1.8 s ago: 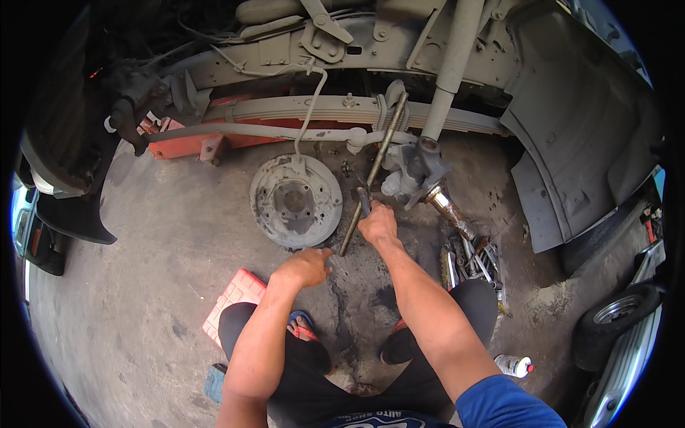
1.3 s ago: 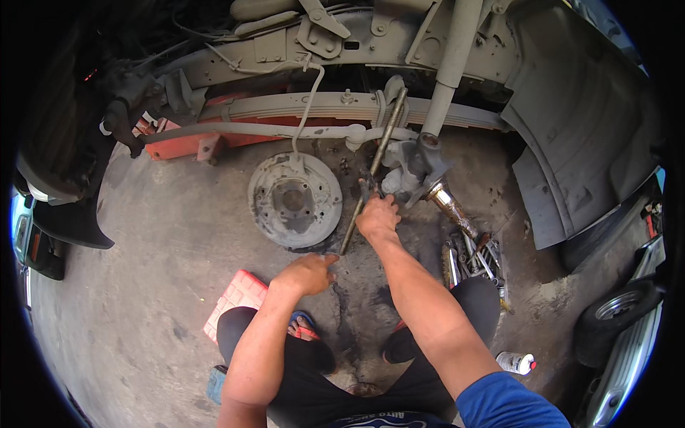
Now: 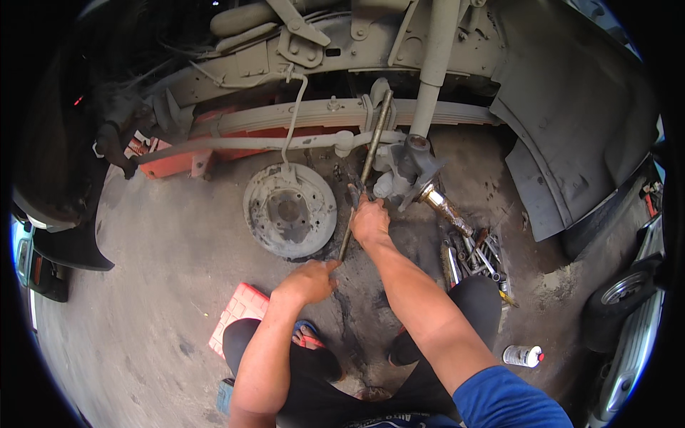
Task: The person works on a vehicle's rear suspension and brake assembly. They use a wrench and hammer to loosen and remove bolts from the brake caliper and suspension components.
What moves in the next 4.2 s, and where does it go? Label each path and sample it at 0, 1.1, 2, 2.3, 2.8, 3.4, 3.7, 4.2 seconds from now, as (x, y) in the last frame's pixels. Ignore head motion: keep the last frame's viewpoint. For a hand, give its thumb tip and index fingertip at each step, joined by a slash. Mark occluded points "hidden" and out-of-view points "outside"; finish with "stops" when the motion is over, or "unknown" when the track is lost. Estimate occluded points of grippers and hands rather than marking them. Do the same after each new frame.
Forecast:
left hand: (336, 283)/(336, 263) (354, 186)/(354, 197) (343, 188)/(348, 192) (346, 188)/(352, 194) (344, 190)/(349, 194) (345, 189)/(349, 194) (348, 188)/(354, 197) (362, 199)/(357, 211)
right hand: (356, 213)/(365, 201) (352, 221)/(364, 207) (362, 212)/(344, 219) (364, 220)/(344, 223) (364, 220)/(349, 223) (363, 217)/(349, 218) (354, 218)/(348, 222) (345, 228)/(344, 228)

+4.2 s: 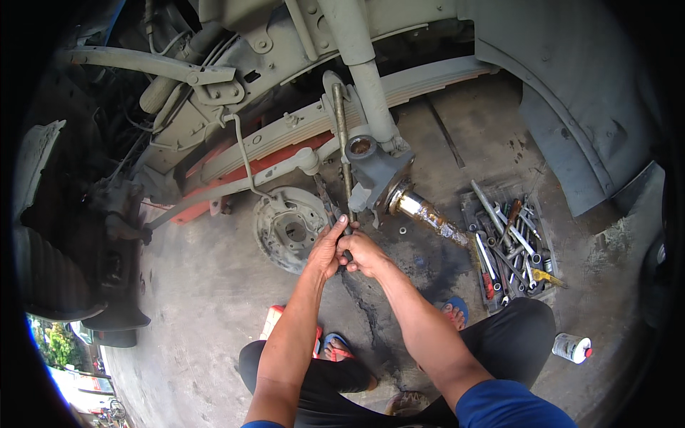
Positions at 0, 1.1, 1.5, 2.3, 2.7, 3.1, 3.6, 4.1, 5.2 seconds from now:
left hand: (344, 215)/(349, 224) (350, 213)/(350, 231) (352, 215)/(353, 229) (344, 213)/(342, 226) (349, 208)/(352, 223) (346, 203)/(351, 217) (348, 203)/(353, 217) (357, 214)/(348, 229) (358, 225)/(347, 239)
right hand: (336, 248)/(336, 248) (335, 239)/(336, 243) (338, 243)/(337, 243) (335, 250)/(340, 247) (345, 250)/(347, 244) (344, 245)/(345, 238) (344, 239)/(347, 239) (342, 240)/(341, 241) (344, 246)/(340, 248)

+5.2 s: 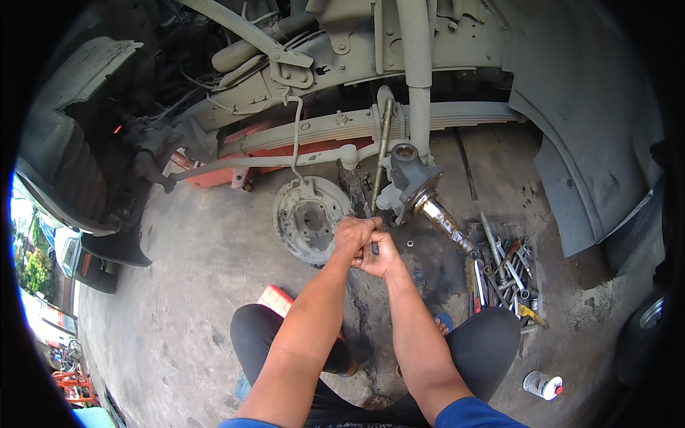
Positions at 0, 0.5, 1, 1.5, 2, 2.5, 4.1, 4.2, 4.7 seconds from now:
dark-handled pliers: (362, 212) (358, 211) (359, 210) (358, 211) (365, 212) (379, 292) (379, 283) stops
left hand: (378, 223)/(364, 235) (373, 212)/(366, 223) (371, 216)/(360, 227) (370, 214)/(363, 230) (380, 226)/(373, 236) (368, 275)/(343, 258) (336, 313)/(341, 289) (322, 302)/(326, 281) (260, 293)/(260, 277)
right hand: (363, 237)/(358, 238) (351, 225)/(345, 223) (353, 223)/(349, 226) (352, 226)/(350, 233) (363, 238)/(357, 241) (371, 306)/(371, 306) (353, 318)/(357, 315) (336, 334)/(336, 324) (534, 303)/(533, 300)

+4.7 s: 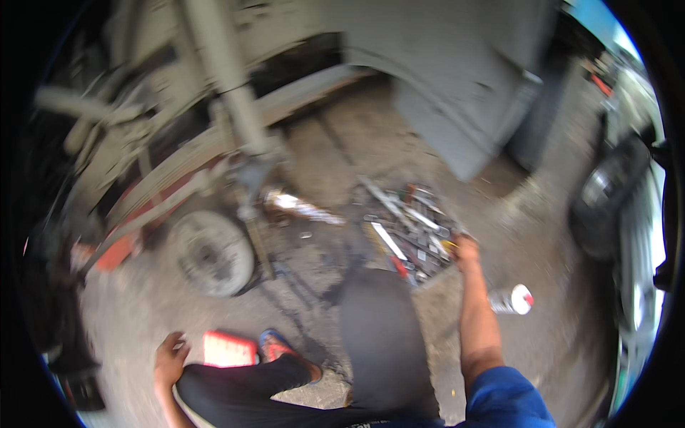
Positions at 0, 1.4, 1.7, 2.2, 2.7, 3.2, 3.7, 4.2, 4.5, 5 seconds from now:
large silver combination wrench: hidden (300, 304) (236, 264) (210, 230) (206, 232) (208, 224) (209, 227) (220, 233) (232, 234) (227, 240)
left hand: (190, 347)/(184, 332) (306, 328)/(324, 311) (236, 267)/(245, 267) (213, 233)/(218, 245) (209, 232)/(208, 240) (215, 230)/(213, 233) (218, 222)/(214, 225) (220, 213)/(223, 220) (223, 211)/(229, 210) (212, 198)/(218, 195)
right hand: (455, 234)/(453, 232) (251, 239)/(257, 205) (301, 310)/(292, 280) (331, 298)/(326, 284) (335, 300)/(326, 284) (352, 296)/(341, 279) (338, 310)/(333, 293) (339, 316)/(338, 302) (339, 316)/(335, 301) (322, 327)/(316, 308)

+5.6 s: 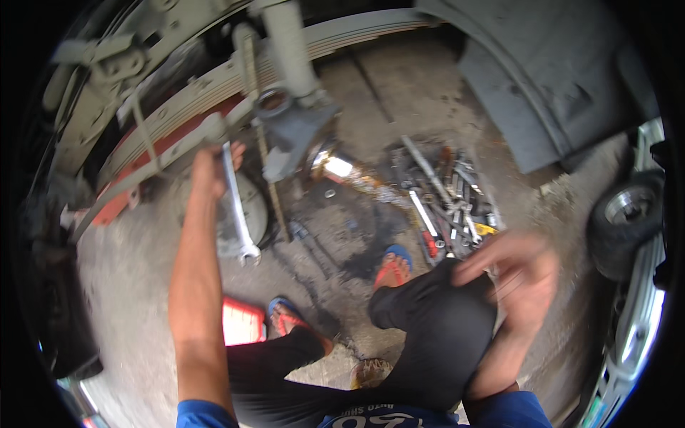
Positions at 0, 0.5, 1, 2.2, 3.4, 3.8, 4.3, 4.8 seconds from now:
large silver combination wrench: (236, 199) (235, 200) (239, 199) (248, 185) (269, 196) (261, 184) (277, 181) (261, 179)
steel-handled hammer: (426, 169) (426, 169) (434, 172) (543, 240) (168, 244) (122, 284) (128, 299) (324, 331)
left hand: (216, 145)/(229, 144) (202, 118)/(228, 137) (205, 114)/(230, 138) (258, 227)/(269, 217) (275, 212)/(287, 210) (283, 212)/(295, 212) (294, 207)/(301, 204) (267, 195)/(276, 188)
right hand: (489, 274)/(477, 240) (419, 165)/(428, 142) (432, 179)/(437, 164) (536, 262)/(532, 239) (176, 249)/(173, 221) (144, 283)/(135, 261) (143, 296)/(136, 275) (329, 339)/(322, 326)

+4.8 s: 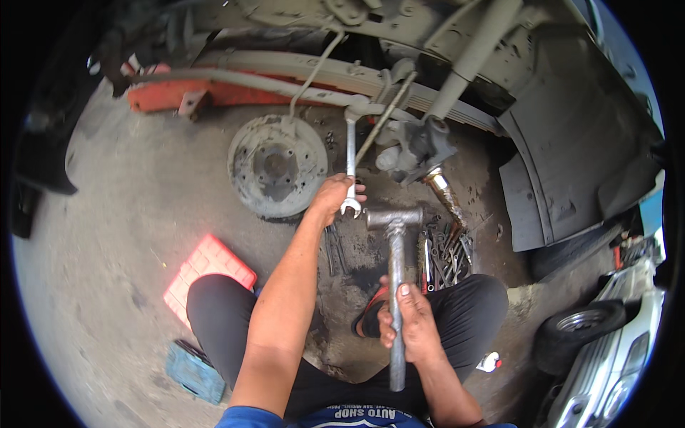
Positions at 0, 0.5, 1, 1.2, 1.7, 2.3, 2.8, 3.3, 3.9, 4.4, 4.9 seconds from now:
large silver combination wrench: (351, 164) (320, 168) (327, 164) (327, 168) (331, 172) (335, 173) (334, 176) (331, 174) (324, 172) (328, 168) (319, 164)
steel-handled hammer: (397, 278) (363, 292) (396, 295) (395, 289) (378, 281) (370, 288) (383, 287) (372, 283) (362, 291) (330, 308) hidden
left hand: (352, 177)/(353, 177) (332, 132)/(329, 126) (350, 107)/(339, 123) (356, 110)/(337, 127) (370, 131)/(349, 143) (371, 131)/(356, 141) (374, 129)/(357, 140) (372, 116)/(353, 130) (367, 129)/(349, 138) (334, 153)/(337, 159) (331, 134)/(333, 137)
right hand: (401, 285)/(382, 282) (363, 299)/(352, 306) (391, 285)/(379, 291) (390, 284)/(385, 290) (365, 270)/(366, 282) (365, 275)/(367, 282) (368, 284)/(375, 285) (352, 292)/(361, 291) (343, 294)/(349, 296) (325, 300)/(340, 296) (305, 188)/(296, 197)

